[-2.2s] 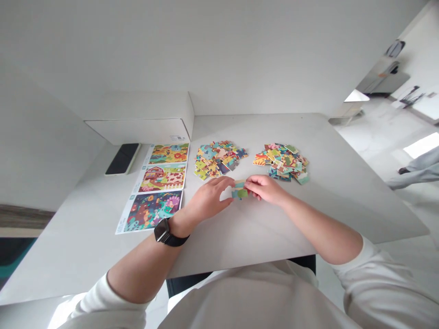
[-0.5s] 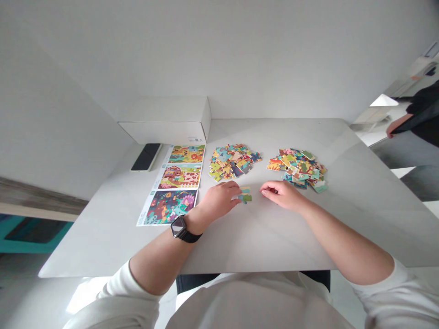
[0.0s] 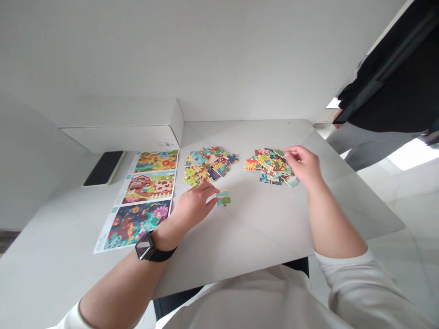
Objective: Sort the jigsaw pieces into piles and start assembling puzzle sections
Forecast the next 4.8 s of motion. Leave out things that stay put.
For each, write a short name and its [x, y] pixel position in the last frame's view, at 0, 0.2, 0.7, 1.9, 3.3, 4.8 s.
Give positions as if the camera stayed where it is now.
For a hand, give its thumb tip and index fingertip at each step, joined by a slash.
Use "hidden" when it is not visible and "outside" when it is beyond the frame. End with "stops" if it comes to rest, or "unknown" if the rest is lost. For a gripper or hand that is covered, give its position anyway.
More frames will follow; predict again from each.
green, orange and red jigsaw piece: hidden hidden [285, 167] [251, 173] [245, 181] [235, 194]
right hand: [285, 157]/[282, 154] [294, 158]/[294, 157] [279, 174]/[280, 165] [256, 176]/[251, 169] [247, 186]/[245, 171] [240, 202]/[235, 190]

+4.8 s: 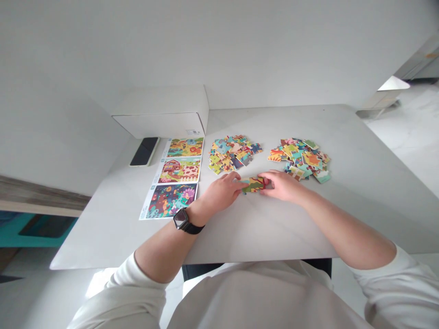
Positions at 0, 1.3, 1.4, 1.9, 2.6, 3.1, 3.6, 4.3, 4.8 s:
small blue and green jigsaw piece: [246, 186] [246, 185] [245, 186] [246, 185] [245, 186] [236, 187] stops
green, orange and red jigsaw piece: [257, 184] [256, 184] [257, 184] [256, 183] [257, 186] [263, 184] stops
left hand: [238, 190]/[248, 186] [238, 190]/[250, 186] [237, 190]/[250, 186] [238, 190]/[251, 186] [239, 191]/[245, 180] [231, 191]/[237, 180] [225, 188]/[234, 176] [234, 179]/[235, 175] [234, 179]/[233, 182]
right hand: [261, 192]/[256, 179] [260, 191]/[257, 179] [260, 191]/[257, 179] [260, 192]/[254, 189] [261, 189]/[253, 182] [265, 189]/[259, 185] [266, 188]/[261, 184] [271, 179]/[266, 176] [308, 159]/[305, 159]

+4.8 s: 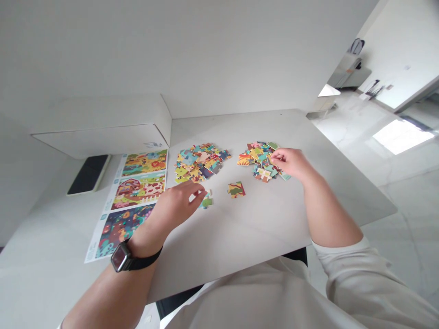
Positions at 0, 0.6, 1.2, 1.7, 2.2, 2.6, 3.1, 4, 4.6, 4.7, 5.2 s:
large turquoise and green jigsaw piece: hidden hidden hidden hidden [268, 147] [254, 156] [221, 182] [220, 184] [232, 206] [233, 206] [224, 191]
left hand: [203, 191]/[204, 194] [214, 207]/[213, 207] [214, 206]/[215, 204] [214, 206]/[216, 205] [214, 206]/[216, 205] [213, 201]/[215, 200] [215, 189]/[212, 187] [218, 194]/[212, 189] [222, 206]/[223, 204] [223, 209]/[223, 206] [219, 197]/[214, 196]
right hand: [272, 161]/[270, 161] [265, 179]/[259, 171] [270, 160]/[271, 156] [259, 162]/[260, 153] [273, 141]/[276, 144] [261, 152]/[263, 154] [230, 184]/[234, 186] [230, 184]/[232, 187] [226, 194]/[224, 190] [226, 193]/[224, 190] [227, 190]/[229, 186]

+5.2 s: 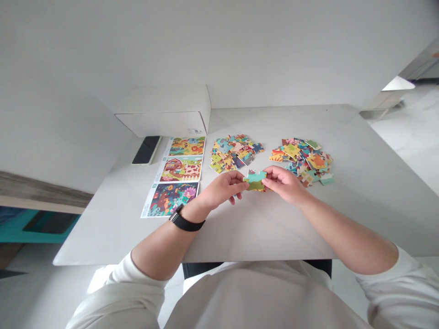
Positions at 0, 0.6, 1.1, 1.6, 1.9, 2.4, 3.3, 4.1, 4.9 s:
large turquoise and green jigsaw piece: [256, 181] [254, 180] [256, 181] [254, 184] [254, 184] [252, 187] [234, 214] stops
left hand: [252, 186]/[245, 185] [248, 178]/[241, 183] [247, 178]/[243, 186] [253, 198]/[254, 177] [250, 194]/[253, 177] [251, 197]/[251, 179] [231, 226]/[233, 202] [231, 223]/[231, 200] [235, 179]/[235, 177]
right hand: [260, 181]/[260, 178] [266, 173]/[259, 171] [263, 178]/[259, 172] [260, 181]/[258, 175] [260, 183]/[258, 176] [259, 185]/[257, 178] [264, 183]/[260, 183] [265, 184]/[260, 185] [288, 164]/[282, 164]

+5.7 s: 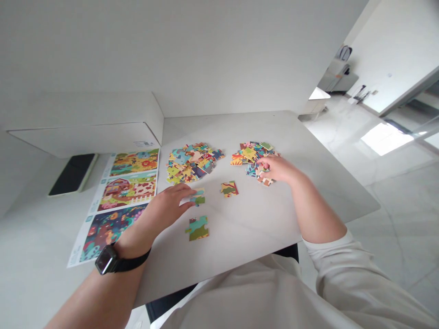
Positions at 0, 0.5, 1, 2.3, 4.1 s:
orange and yellow jigsaw piece: hidden hidden hidden [293, 161] [261, 183]
right hand: [261, 174]/[257, 165] [259, 174]/[257, 169] [266, 172]/[262, 168] [288, 159]/[286, 155] [282, 163]/[289, 165]

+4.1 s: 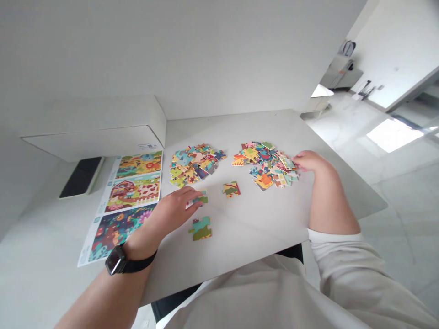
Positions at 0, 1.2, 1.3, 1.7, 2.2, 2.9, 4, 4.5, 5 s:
pale blue jigsaw piece: hidden [268, 152] [263, 160] [250, 168] [245, 171] [244, 175] [241, 178] [250, 176] [256, 173]
left hand: [200, 202]/[203, 197] [197, 202]/[201, 195] [197, 201]/[201, 196] [197, 202]/[201, 196] [196, 201]/[200, 196] [184, 196]/[194, 188] [193, 201]/[197, 194] [194, 201]/[199, 199] [218, 223]/[224, 216]
right hand: [286, 163]/[292, 165] [266, 154]/[265, 151] [260, 158]/[258, 155] [253, 171]/[246, 160] [251, 174]/[246, 164] [250, 179]/[243, 168] [247, 185]/[239, 174] [254, 182]/[249, 172] [257, 176]/[256, 169]

